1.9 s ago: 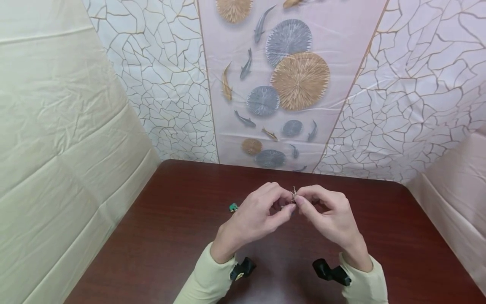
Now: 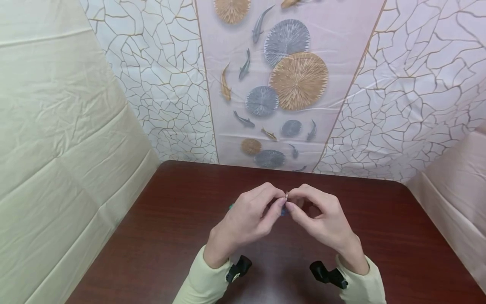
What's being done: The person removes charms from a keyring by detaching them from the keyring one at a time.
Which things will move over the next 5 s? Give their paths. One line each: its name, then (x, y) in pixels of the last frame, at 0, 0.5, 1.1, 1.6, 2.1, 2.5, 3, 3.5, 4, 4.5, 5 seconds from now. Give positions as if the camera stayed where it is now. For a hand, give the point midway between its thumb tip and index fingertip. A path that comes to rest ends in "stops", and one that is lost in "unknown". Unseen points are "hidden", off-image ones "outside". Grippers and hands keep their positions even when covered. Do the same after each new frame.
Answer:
blue charm: (283, 212) (286, 210) (285, 208) (287, 211) (284, 207) (289, 207) (289, 207) (284, 207) (273, 208) (272, 210) (267, 207)
right hand: (292, 203) (294, 200) (293, 201) (295, 205) (294, 203) (295, 196) (295, 194) (296, 195) (295, 198) stops

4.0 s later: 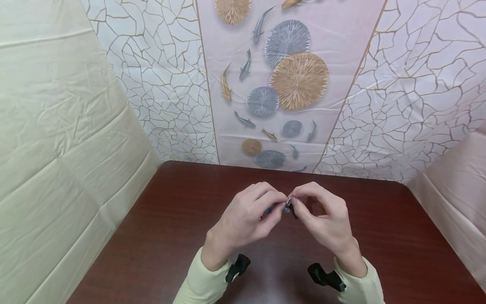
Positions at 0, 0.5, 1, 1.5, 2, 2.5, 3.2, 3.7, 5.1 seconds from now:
right hand: (295, 199) (294, 202) (292, 199) (291, 204) (292, 207) (291, 207) (293, 207) (293, 210) (294, 211)

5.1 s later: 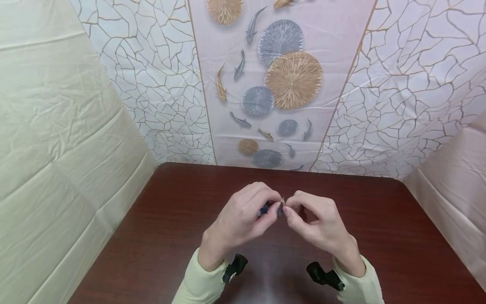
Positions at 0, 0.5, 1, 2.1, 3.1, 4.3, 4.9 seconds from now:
blue charm: (265, 209) (265, 210) (266, 211) (266, 210) (270, 203) (276, 200) (278, 213)
metal keyring with black-headed key: (283, 203) (283, 201) (284, 201) (285, 203) (288, 203) (298, 193) (305, 209)
left hand: (282, 202) (282, 202) (284, 204) (284, 203) (277, 195) (281, 191) (284, 204)
right hand: (289, 210) (290, 207) (290, 209) (291, 210) (294, 208) (305, 193) (310, 206)

